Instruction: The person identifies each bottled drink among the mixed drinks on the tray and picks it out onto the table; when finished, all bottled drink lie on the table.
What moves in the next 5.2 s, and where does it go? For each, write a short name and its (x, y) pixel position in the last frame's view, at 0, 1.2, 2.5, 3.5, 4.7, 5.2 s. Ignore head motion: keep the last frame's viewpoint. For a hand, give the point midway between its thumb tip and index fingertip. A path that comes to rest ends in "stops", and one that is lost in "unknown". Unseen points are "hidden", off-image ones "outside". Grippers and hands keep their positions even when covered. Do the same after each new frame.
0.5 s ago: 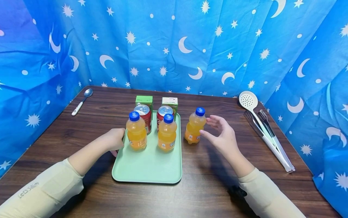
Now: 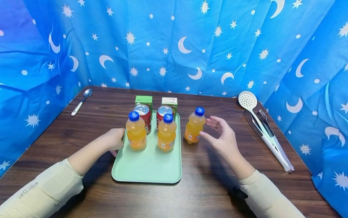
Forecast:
right hand: (207, 125) (210, 131) (207, 133) (200, 134) (193, 132) (190, 131)

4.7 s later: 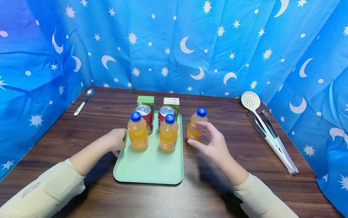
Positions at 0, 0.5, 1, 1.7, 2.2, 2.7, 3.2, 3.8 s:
right hand: (195, 132) (192, 132) (189, 132) (185, 131) (181, 130) (180, 129) (177, 128) (174, 127)

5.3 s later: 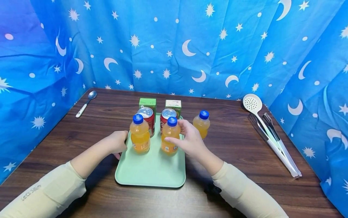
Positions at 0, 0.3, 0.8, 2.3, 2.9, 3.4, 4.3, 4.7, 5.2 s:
orange soda bottle with blue cap: (171, 137) (171, 137) (171, 138) (174, 140) (176, 141) (179, 142) (181, 143) (183, 143) (187, 144)
right hand: (172, 130) (172, 130) (172, 130) (177, 134) (178, 135) (180, 135) (185, 137) (187, 137) (190, 137)

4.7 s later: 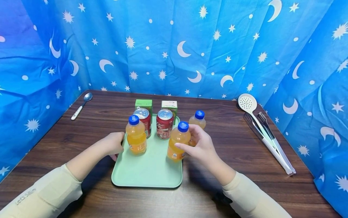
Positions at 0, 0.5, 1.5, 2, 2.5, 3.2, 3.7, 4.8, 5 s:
orange soda bottle with blue cap: (179, 142) (182, 143) (190, 146) (193, 147) (196, 148) (201, 149) (203, 149) (209, 149) (209, 149)
right hand: (182, 136) (186, 137) (193, 139) (197, 140) (199, 141) (205, 142) (207, 142) (213, 142) (214, 141)

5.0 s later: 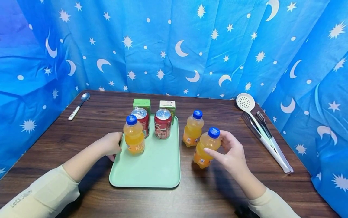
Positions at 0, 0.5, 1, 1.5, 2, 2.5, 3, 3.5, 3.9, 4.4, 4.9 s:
orange soda bottle with blue cap: (207, 148) (209, 147) (211, 145) (213, 143) (215, 142) (216, 140) (216, 139) (216, 137) stops
right hand: (212, 141) (214, 140) (215, 137) (218, 135) (219, 134) (220, 132) (220, 131) (221, 129) (221, 128) stops

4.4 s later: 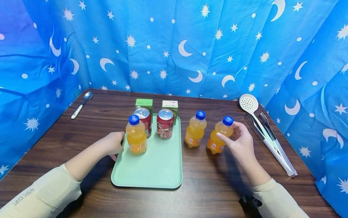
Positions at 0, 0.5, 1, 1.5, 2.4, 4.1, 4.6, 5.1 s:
right hand: (225, 128) (225, 127) (225, 127) (224, 126) (225, 126) (236, 128) (238, 131) (238, 133)

